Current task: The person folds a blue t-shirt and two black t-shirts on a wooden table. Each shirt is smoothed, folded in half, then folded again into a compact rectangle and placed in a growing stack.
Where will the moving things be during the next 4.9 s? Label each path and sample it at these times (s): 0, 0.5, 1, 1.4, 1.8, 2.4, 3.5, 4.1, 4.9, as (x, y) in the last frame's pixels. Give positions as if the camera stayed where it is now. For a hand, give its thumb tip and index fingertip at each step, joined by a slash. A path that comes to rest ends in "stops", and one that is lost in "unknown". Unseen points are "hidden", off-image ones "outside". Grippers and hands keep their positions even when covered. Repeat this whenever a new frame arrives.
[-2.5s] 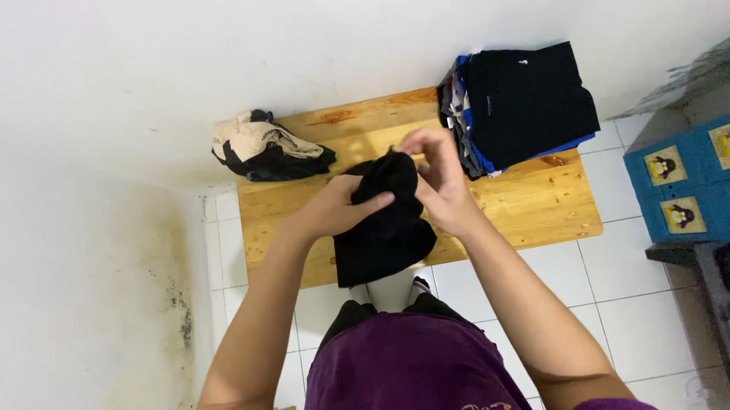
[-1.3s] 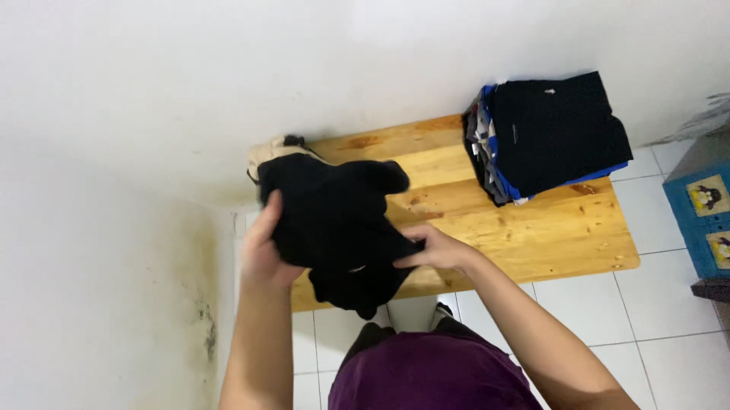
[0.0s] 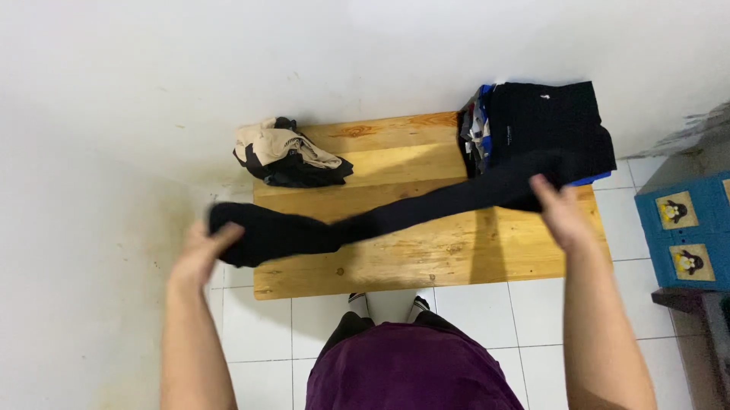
black t-shirt: (388, 219) (391, 254) (393, 225) (392, 197) (387, 220) (374, 213) (363, 206) (366, 221) (367, 222)
left hand: (252, 220)/(237, 215) (243, 244)/(233, 239) (224, 216)/(233, 217) (199, 212)/(214, 200) (205, 220)/(199, 195) (231, 182)/(229, 177) (293, 276)/(277, 267) (270, 284)/(263, 282) (340, 275)/(306, 249)
right hand: (535, 180)/(551, 196) (538, 173)/(532, 183) (557, 183)/(560, 180) (595, 171)/(585, 145) (561, 172)/(583, 161) (519, 167)/(516, 161) (485, 260)/(482, 250) (492, 269)/(495, 260) (481, 262)/(486, 257)

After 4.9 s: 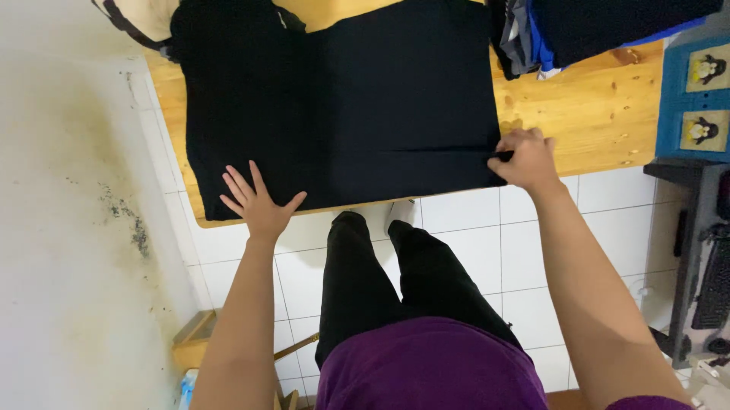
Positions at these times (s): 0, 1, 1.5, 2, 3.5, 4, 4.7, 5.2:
left hand: (305, 194)/(251, 161) (287, 179)/(232, 164) (316, 186)/(266, 161) (335, 182)/(318, 152) (282, 172)/(251, 143) (245, 145)/(224, 129) (209, 166)/(206, 158) (279, 180)/(265, 154)
right hand: (492, 162)/(499, 155) (499, 172)/(499, 166) (501, 149)/(507, 150) (413, 178)/(407, 153) (347, 134)/(342, 118) (288, 128)/(292, 112) (267, 176)/(262, 171) (283, 192)/(265, 169)

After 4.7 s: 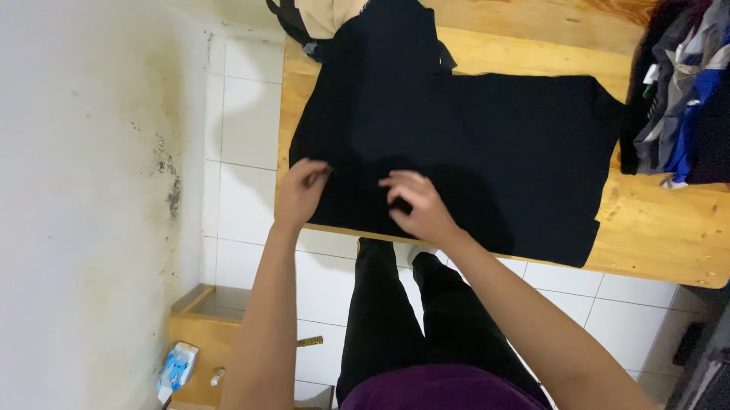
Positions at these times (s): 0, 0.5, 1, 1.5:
left hand: (326, 176)/(329, 170) (383, 208)/(381, 181) (399, 219)/(379, 178) (404, 232)/(364, 195)
right hand: (389, 208)/(391, 203) (386, 222)/(377, 196) (516, 243)/(524, 213) (554, 261)/(574, 231)

